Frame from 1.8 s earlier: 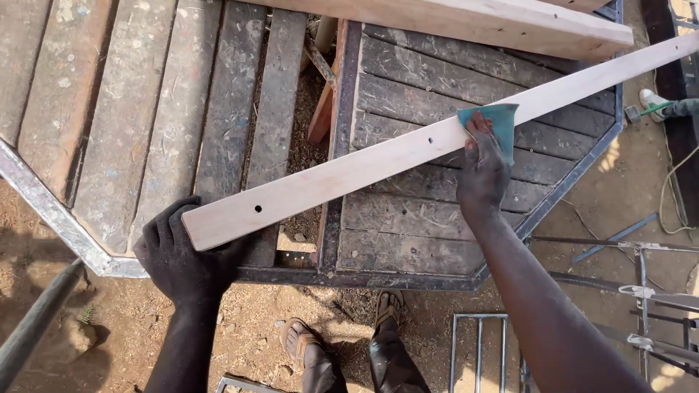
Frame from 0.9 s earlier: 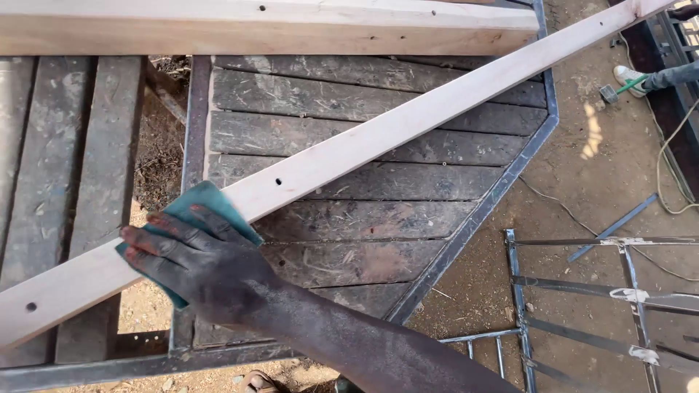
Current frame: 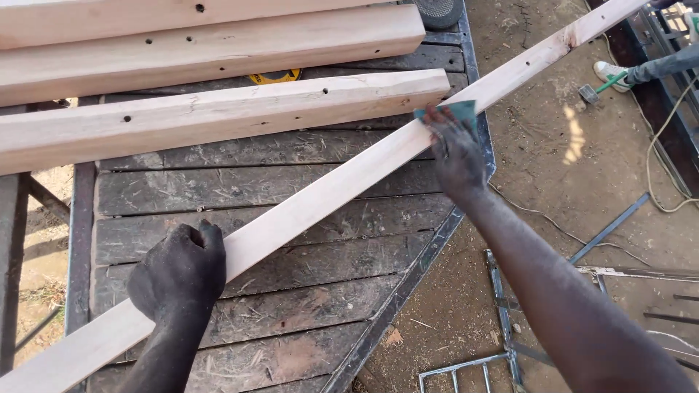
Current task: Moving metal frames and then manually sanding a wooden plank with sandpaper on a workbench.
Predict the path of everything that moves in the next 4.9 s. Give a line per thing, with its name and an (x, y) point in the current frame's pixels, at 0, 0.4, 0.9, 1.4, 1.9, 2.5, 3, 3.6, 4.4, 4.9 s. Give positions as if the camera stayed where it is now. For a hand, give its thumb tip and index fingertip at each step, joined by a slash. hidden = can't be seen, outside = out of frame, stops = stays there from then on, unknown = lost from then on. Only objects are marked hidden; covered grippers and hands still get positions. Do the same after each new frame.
long narrow wooden plank: (366, 169) (356, 177) (370, 165) (364, 170) (378, 155) (340, 180) (332, 189) (296, 213) (297, 233) (300, 237)
teal-backed sandpaper sheet: (450, 116) (406, 169) (478, 121) (442, 153) (477, 130) (397, 161) (396, 162) (357, 195) (235, 293) (368, 220)
left hand: (203, 220)/(203, 250) (197, 229)/(203, 258) (200, 223)/(203, 252) (198, 225)/(200, 253) (199, 220)/(200, 252) (207, 216)/(208, 246) (208, 213)/(206, 245) (275, 251)/(258, 216) (120, 282)/(115, 302) (268, 206)/(249, 237)
right hand: (426, 139)/(414, 119) (388, 192)/(375, 173) (461, 146)/(451, 119) (443, 163)/(425, 132) (451, 147)/(440, 118) (378, 168)/(372, 142) (388, 176)/(370, 144) (330, 210)/(323, 187) (222, 312)/(196, 292) (343, 242)/(338, 215)

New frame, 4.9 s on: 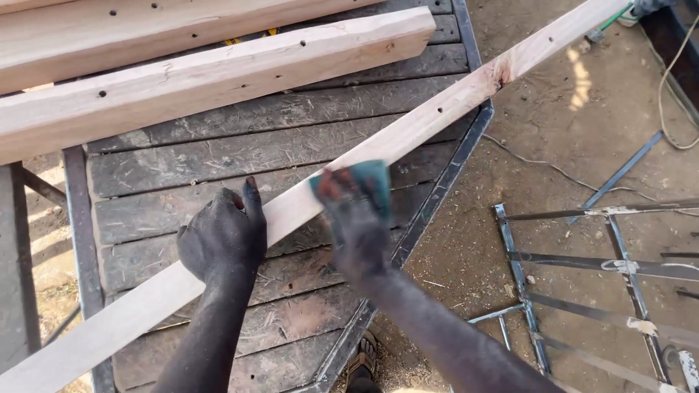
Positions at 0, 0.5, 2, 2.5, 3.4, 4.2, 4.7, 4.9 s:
long narrow wooden plank: (286, 213) (295, 211) (306, 204) (305, 202) (260, 252) (291, 215) (285, 223) (277, 224)
teal-backed sandpaper sheet: (355, 188) (435, 109) (429, 133) (400, 114) (299, 217) (353, 183) stops
left hand: (248, 183)/(235, 218) (233, 201)/(235, 227) (233, 203)/(233, 228) (231, 203)/(233, 231) (237, 198)/(229, 226) (235, 195)/(235, 224) (233, 204)/(232, 229) (229, 207)/(227, 231)
right hand: (332, 213)/(323, 186) (413, 125)/(415, 95) (427, 150)/(418, 133) (406, 143)/(381, 125) (311, 226)/(299, 201) (340, 226)/(327, 177) (310, 219)/(313, 171) (313, 222)/(307, 170)

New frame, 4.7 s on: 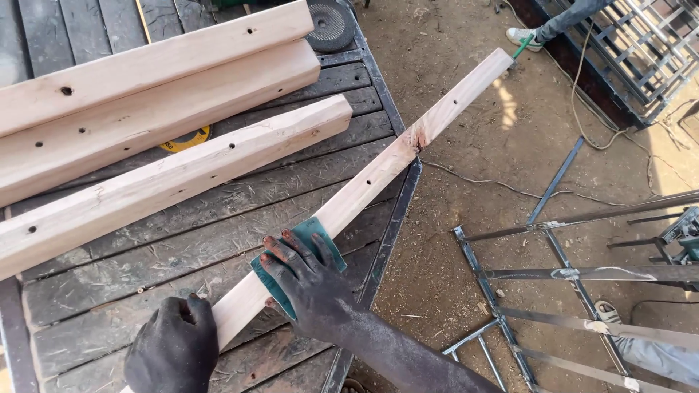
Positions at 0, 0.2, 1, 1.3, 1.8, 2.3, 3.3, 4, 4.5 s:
long narrow wooden plank: (246, 300) (238, 303) (350, 192) (357, 188) (355, 193) stops
teal-backed sandpaper sheet: (298, 262) (297, 260) (461, 84) (404, 134) (423, 114) (417, 126) (461, 105) (419, 141) (414, 143)
left hand: (190, 295)/(193, 318) (187, 298)/(188, 321) (332, 157)/(321, 197) (329, 164)/(327, 196) (322, 173)/(324, 199) (319, 177)/(321, 198) (315, 183)/(320, 203) (320, 177)/(318, 199) (319, 177)/(317, 198)
right hand: (265, 302)/(262, 255) (268, 304)/(255, 256) (448, 100)/(442, 93) (397, 158)/(379, 144) (410, 142)/(398, 124) (417, 147)/(403, 135) (463, 121)/(445, 120) (414, 166)/(403, 147) (411, 163)/(399, 145)

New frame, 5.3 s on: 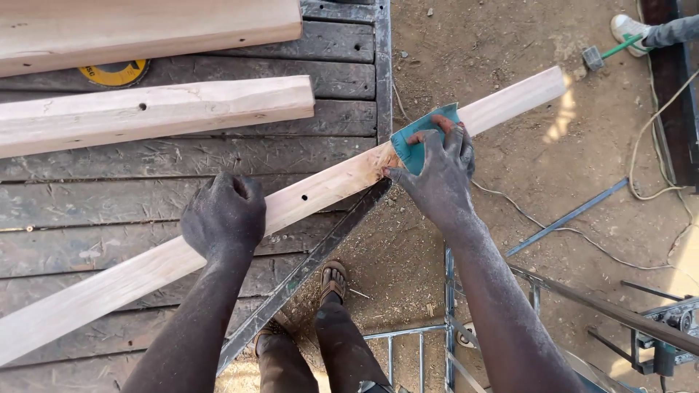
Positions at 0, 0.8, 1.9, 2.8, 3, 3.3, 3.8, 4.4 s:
teal-backed sandpaper sheet: (424, 136) (485, 151) (423, 137) (409, 154) (402, 151) (382, 160) (372, 176) (378, 173)
right hand: (384, 171)/(410, 143) (489, 149)/(496, 128) (424, 146)/(412, 129) (397, 152)/(399, 143) (388, 163)/(392, 147) (361, 175)/(359, 168) (367, 188)/(357, 184) (359, 181)/(354, 168)

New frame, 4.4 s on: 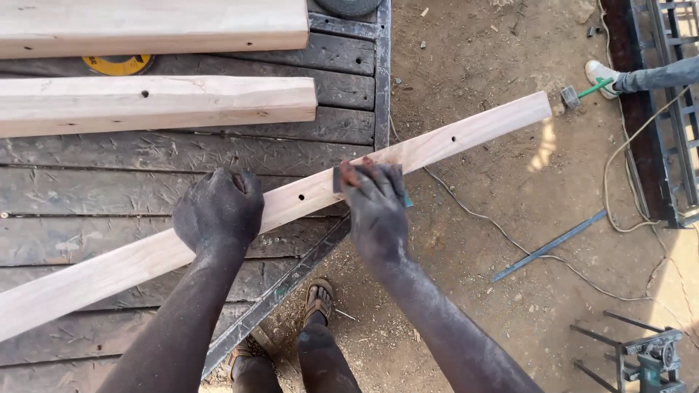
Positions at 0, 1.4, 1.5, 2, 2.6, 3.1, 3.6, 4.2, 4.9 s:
long narrow wooden plank: (278, 207) (273, 210) (271, 209) (275, 209) (273, 208) (267, 211) (280, 211) (339, 185) (349, 183)
teal-backed sandpaper sheet: (369, 181) (344, 191) (408, 169) (432, 161) (341, 195) (351, 185) (502, 125) (538, 131) (495, 155)
left hand: (237, 177)/(230, 201) (236, 179)/(230, 200) (233, 178)/(227, 196) (229, 173)/(225, 196) (243, 172)/(236, 194) (229, 178)/(224, 205) (207, 183)/(206, 205) (379, 141)/(361, 160) (381, 138)/(366, 156)
right hand: (350, 189)/(346, 175) (316, 208)/(306, 189) (372, 191)/(366, 173) (396, 172)/(392, 152) (303, 213)/(297, 189) (332, 204)/(316, 184) (476, 123)/(483, 100) (505, 133)/(512, 113) (477, 168)/(478, 148)

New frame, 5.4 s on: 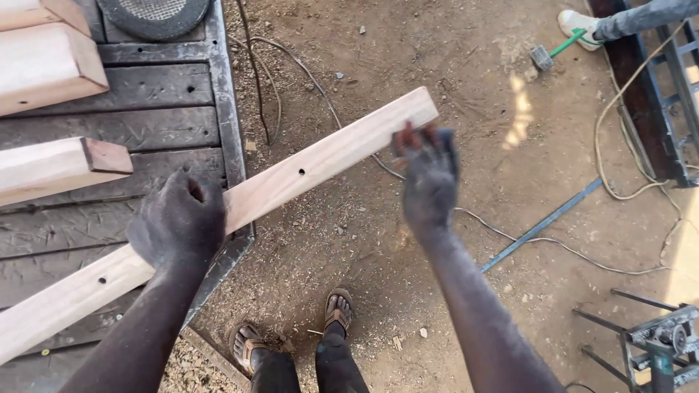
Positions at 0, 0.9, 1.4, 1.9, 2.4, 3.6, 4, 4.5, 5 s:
long narrow wooden plank: (158, 249) (178, 238) (176, 240) (170, 240) (168, 242) (157, 250) (156, 248) (160, 249) (154, 251)
teal-backed sandpaper sheet: (426, 147) (438, 107) (409, 112) (400, 124) (434, 109) (397, 130) (351, 187) (303, 255) (285, 238)
right hand: (394, 157)/(405, 140) (409, 117)/(404, 88) (393, 132)/(377, 106) (393, 134)/(384, 108) (408, 133)/(397, 103) (387, 138)/(384, 119) (377, 154)/(365, 149) (314, 224)/(296, 223) (280, 222)/(282, 213)

